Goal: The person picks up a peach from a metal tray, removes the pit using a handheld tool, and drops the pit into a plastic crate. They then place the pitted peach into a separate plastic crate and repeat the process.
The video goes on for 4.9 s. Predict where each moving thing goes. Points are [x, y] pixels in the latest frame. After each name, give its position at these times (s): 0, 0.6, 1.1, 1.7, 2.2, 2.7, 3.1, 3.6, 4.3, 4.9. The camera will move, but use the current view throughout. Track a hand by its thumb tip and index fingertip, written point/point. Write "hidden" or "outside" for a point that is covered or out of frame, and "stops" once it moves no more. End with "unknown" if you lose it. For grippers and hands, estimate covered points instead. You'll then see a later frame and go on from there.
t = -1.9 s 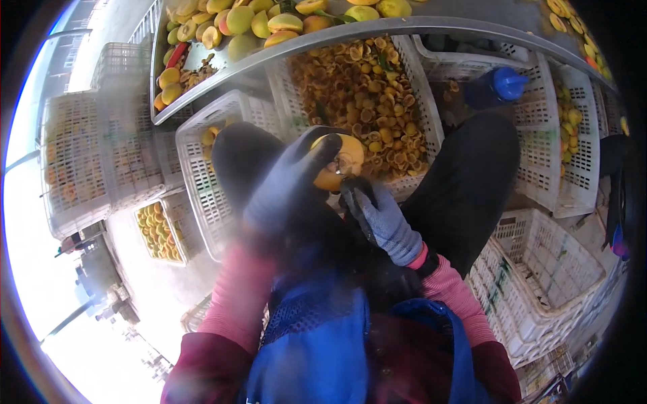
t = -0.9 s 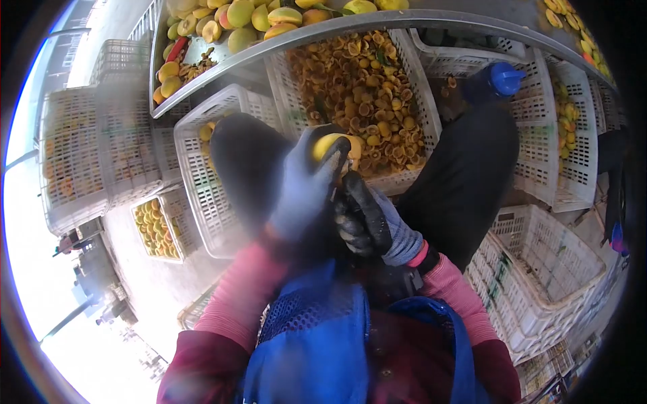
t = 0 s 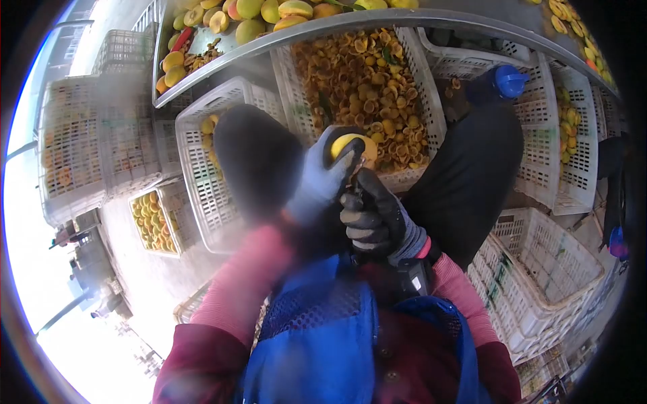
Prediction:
metal pitting tool with black handle: [354, 176] [355, 183] [366, 174] [371, 132] [390, 97] [362, 136] [342, 153] [357, 145] [360, 148] [353, 153]
yellow peach half: [354, 151] [357, 160] [243, 152] hidden hidden hidden hidden hidden hidden hidden
yellow peach half: [295, 9] [295, 9] [295, 9] [300, 4] [328, 77] [319, 119] [337, 130] [349, 128] [354, 135] [350, 135]
peach pit with flesh: hidden [359, 165] [361, 153] [370, 117] [383, 86] hidden hidden hidden hidden hidden
left hand: [353, 147]/[357, 138] [355, 147]/[360, 142] [237, 152]/[218, 134] [304, 9]/outside [332, 58]/[333, 59] [312, 105]/[317, 102] [337, 135]/[328, 102] [340, 126]/[342, 109] [344, 125]/[356, 114] [341, 124]/[346, 113]
right hand: [368, 172]/[358, 203] [370, 175]/[370, 211] [380, 164]/[368, 197] [379, 138]/[364, 157] [387, 103]/[368, 119] [373, 144]/[355, 159] [347, 170]/[350, 153] [358, 171]/[362, 148] [358, 170]/[347, 166] [347, 189]/[348, 166]

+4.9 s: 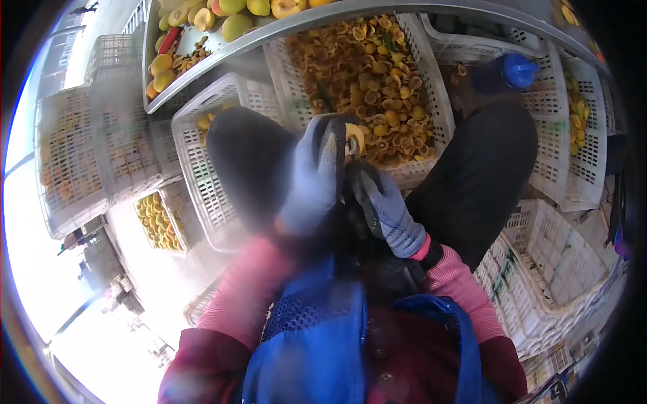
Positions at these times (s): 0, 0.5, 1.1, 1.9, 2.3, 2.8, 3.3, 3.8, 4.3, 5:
metal pitting tool with black handle: [354, 156] [356, 154] [358, 161] [375, 170] [359, 164] [373, 132] [345, 125] [352, 139] [357, 163] [358, 146]
yellow peach half: [349, 140] [354, 134] [355, 141] [339, 156] hidden hidden hidden hidden hidden hidden
yellow peach half: [288, 6] [288, 6] [288, 6] [288, 6] [288, 6] [297, 1] [329, 101] [351, 118] [364, 144] [178, 112]
peach pit with flesh: hidden [358, 143] [366, 146] [375, 149] [357, 145] [371, 119] hidden hidden hidden hidden
left hand: [338, 130]/[344, 116] [334, 126]/[348, 109] [353, 146]/[360, 122] [327, 134]/[344, 129] [177, 132]/[160, 130] [304, 5]/outside [328, 90]/[315, 71] [330, 99]/[340, 89] [363, 120]/[373, 116] [192, 87]/[175, 87]
right hand: [348, 195]/[348, 169] [353, 187]/[356, 159] [359, 181]/[345, 195] [383, 170]/[371, 204] [369, 159]/[354, 190] [380, 139]/[365, 163] [345, 158]/[345, 138] [353, 159]/[359, 130] [358, 187]/[345, 187] [369, 140]/[360, 164]

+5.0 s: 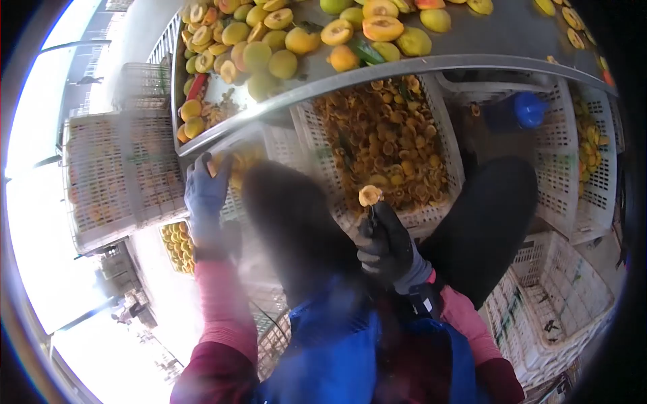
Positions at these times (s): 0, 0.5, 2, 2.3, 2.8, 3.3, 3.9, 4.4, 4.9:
metal pitting tool with black handle: [371, 211] [369, 197] [371, 211] [371, 209] [371, 216] [370, 217] [366, 234] [361, 247] [359, 258]
yellow-green peach half: [264, 86] [259, 82] [368, 189] [368, 185] [368, 197] [366, 195] [361, 213] [362, 219] [355, 227]
peach pit with flesh: [370, 195] [366, 180] hidden hidden hidden hidden hidden hidden hidden
left hand: [224, 149]/[208, 145] [280, 96]/[260, 74] [358, 200]/[352, 173] [361, 200]/[346, 172] [352, 197]/[362, 188] [357, 206]/[349, 184] [366, 210]/[372, 194] [373, 223]/[376, 207] [366, 233]/[367, 216]
right hand: [381, 204]/[371, 229] [374, 199]/[357, 215] [374, 228]/[378, 202] [372, 232]/[379, 205] [371, 237]/[375, 213] [369, 241]/[371, 217] [373, 236]/[354, 257] [377, 237]/[369, 265] [369, 249]/[356, 277]

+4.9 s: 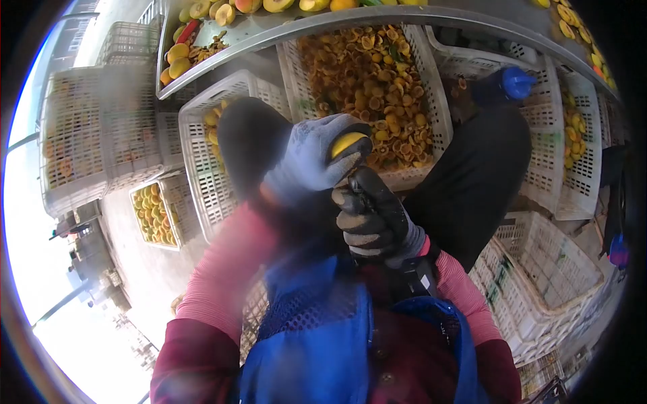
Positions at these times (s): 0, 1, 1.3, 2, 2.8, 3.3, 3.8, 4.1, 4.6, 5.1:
metal pitting tool with black handle: [353, 180] [383, 149] [373, 139] [364, 102] [370, 139] [369, 149] [371, 152] [369, 153] [361, 164] [368, 141]
yellow-green peach half: [349, 146] [255, 121] hidden hidden hidden hidden hidden hidden hidden hidden
yellow peach half: [278, 3] [278, 3] [278, 3] [352, 94] [364, 121] [367, 123] [365, 134] [365, 132] [360, 145] hidden
peach pit with flesh: hidden hidden hidden hidden hidden hidden hidden hidden [356, 149] [366, 125]
left hand: [362, 149]/[362, 134] [245, 112]/[249, 92] [213, 71]/[184, 62] [345, 60]/[358, 64] [357, 108]/[359, 96] [373, 109]/[377, 104] [374, 121]/[376, 114] [379, 119]/[383, 118] [360, 146]/[350, 116] [175, 116]/[166, 112]
right hand: [363, 173]/[351, 199] [394, 149]/[386, 173] [382, 146]/[371, 170] [359, 134]/[356, 113] [367, 156]/[366, 139] [363, 177]/[365, 153] [371, 159]/[358, 179] [377, 155]/[367, 179] [372, 159]/[365, 193] [372, 143]/[362, 166]

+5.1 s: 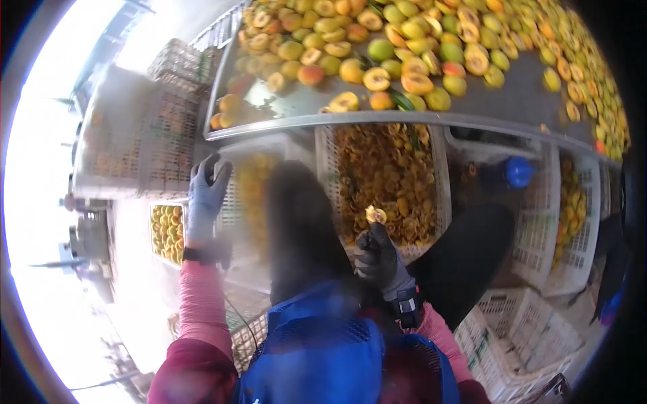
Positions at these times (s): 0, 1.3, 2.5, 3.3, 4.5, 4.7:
metal pitting tool with black handle: [375, 226] [416, 143] [402, 160] [367, 207] [373, 231] [370, 236]
yellow-orange peach half: [344, 102] [344, 102] [344, 102] [367, 191] [372, 208] [371, 213]
left hand: [226, 170]/[218, 162] [325, 3]/outside [361, 61]/[353, 43] [345, 175]/[361, 162] [379, 200]/[381, 193] [380, 207]/[384, 202]
right hand: [378, 228]/[367, 245] [418, 150]/[407, 151] [405, 171]/[398, 171] [369, 229]/[377, 203] [369, 241]/[377, 222] [367, 247]/[371, 232]

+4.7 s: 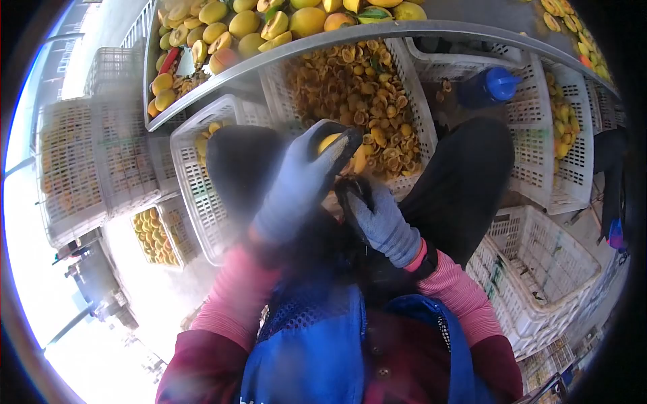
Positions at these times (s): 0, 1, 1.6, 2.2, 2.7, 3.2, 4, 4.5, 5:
metal pitting tool with black handle: [346, 182] [343, 192] [354, 181] [344, 165] [336, 90] [331, 99] [286, 95] [324, 137] [343, 162]
yellow-orange peach half: [342, 153] [349, 162] [297, 154] hidden hidden hidden hidden hidden hidden
red-blushed peach half: [224, 62] [224, 62] [224, 62] [223, 53] [292, 100] [309, 135] [278, 86] [311, 110] [347, 136]
yellow peach scrap: hidden hidden [348, 159] [343, 144] [343, 111] [337, 165] hidden hidden hidden
left hand: [348, 143]/[352, 136] [347, 166]/[358, 150] [286, 163]/[261, 137] [226, 59]/[214, 55] [306, 123]/[290, 64] [321, 161]/[308, 98] [268, 77]/[265, 57] [290, 100]/[302, 86] [333, 125]/[343, 119]
right hand: [346, 196]/[346, 177] [350, 190]/[352, 217] [369, 174]/[358, 203] [348, 161]/[336, 182] [362, 117]/[324, 116] [331, 141]/[316, 122] [300, 106]/[311, 90] [321, 162]/[335, 133] [347, 183]/[335, 179]

